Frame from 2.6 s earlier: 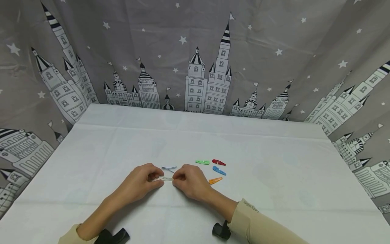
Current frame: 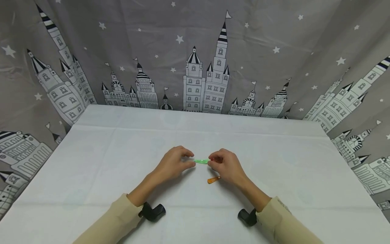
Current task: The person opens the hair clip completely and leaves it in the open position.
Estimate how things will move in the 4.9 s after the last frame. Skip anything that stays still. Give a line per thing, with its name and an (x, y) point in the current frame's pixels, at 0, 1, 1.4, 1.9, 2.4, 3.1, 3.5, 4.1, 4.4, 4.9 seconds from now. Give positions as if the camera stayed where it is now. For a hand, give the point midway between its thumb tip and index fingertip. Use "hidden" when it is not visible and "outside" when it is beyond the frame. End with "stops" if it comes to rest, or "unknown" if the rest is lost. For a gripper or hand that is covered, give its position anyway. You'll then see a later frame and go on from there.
left hand: (187, 160) (189, 161) (188, 163) (188, 163) (189, 163) (189, 164) (191, 164) (191, 161) (190, 162) (188, 170)
right hand: (201, 161) (200, 162) (200, 162) (200, 164) (199, 165) (200, 164) (200, 163) (200, 161) (198, 162) (195, 169)

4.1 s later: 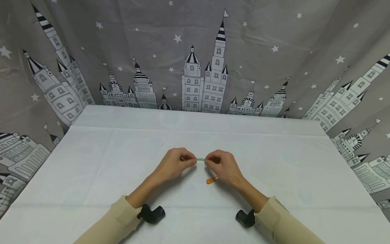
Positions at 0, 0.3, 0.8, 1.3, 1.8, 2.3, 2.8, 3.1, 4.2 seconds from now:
green hair clip: (200, 159) (199, 160) (196, 168) (195, 174) (195, 175) (196, 176) (196, 179) (196, 180) (197, 184)
left hand: (189, 161) (188, 162) (186, 170) (185, 176) (185, 178) (186, 180) (186, 182) (185, 183) (186, 186)
right hand: (198, 161) (196, 163) (193, 170) (191, 176) (191, 178) (192, 179) (191, 181) (191, 181) (193, 186)

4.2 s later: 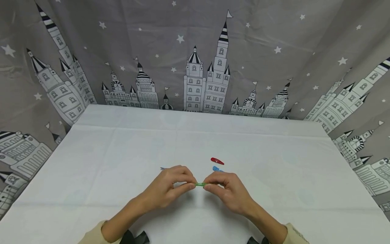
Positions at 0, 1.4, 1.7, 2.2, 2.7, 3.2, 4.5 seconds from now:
green hair clip: (200, 184) (199, 185) (198, 183) (194, 176) (191, 173) (189, 169) (187, 169)
left hand: (189, 187) (189, 189) (187, 186) (183, 178) (180, 175) (179, 170) (178, 169)
right hand: (196, 187) (195, 187) (196, 184) (192, 179) (189, 175) (188, 170) (186, 169)

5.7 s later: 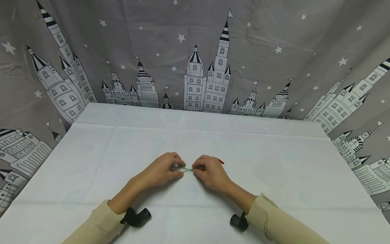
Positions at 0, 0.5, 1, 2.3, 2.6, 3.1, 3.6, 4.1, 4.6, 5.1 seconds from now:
left hand: (177, 171) (177, 170) (178, 170) (200, 178) (203, 179) stops
right hand: (186, 170) (186, 170) (189, 169) (213, 176) (214, 175) (213, 177) (214, 180) (213, 181) stops

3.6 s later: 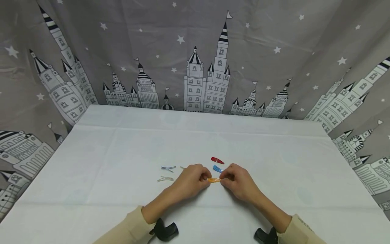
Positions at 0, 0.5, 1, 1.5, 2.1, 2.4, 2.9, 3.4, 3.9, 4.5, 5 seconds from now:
orange hair clip: (214, 180) (214, 180) (215, 180) (215, 181) (215, 181) (213, 181) (205, 182) (195, 186) (195, 189) stops
left hand: (202, 180) (202, 181) (202, 182) (202, 182) (203, 184) (201, 183) (193, 185) (185, 188) (184, 192) (186, 193) (181, 191)
right hand: (213, 180) (213, 181) (212, 183) (212, 183) (211, 182) (209, 181) (201, 184) (190, 188) stops

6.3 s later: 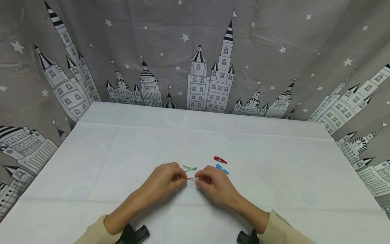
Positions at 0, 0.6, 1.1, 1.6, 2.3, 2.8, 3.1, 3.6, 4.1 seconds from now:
left hand: (178, 180) (179, 179) (178, 179) (179, 179) (186, 178) (197, 171) (204, 168) (211, 166) (211, 167)
right hand: (188, 181) (187, 180) (187, 181) (187, 180) (194, 178) (209, 175) (216, 173) (220, 171) (219, 171)

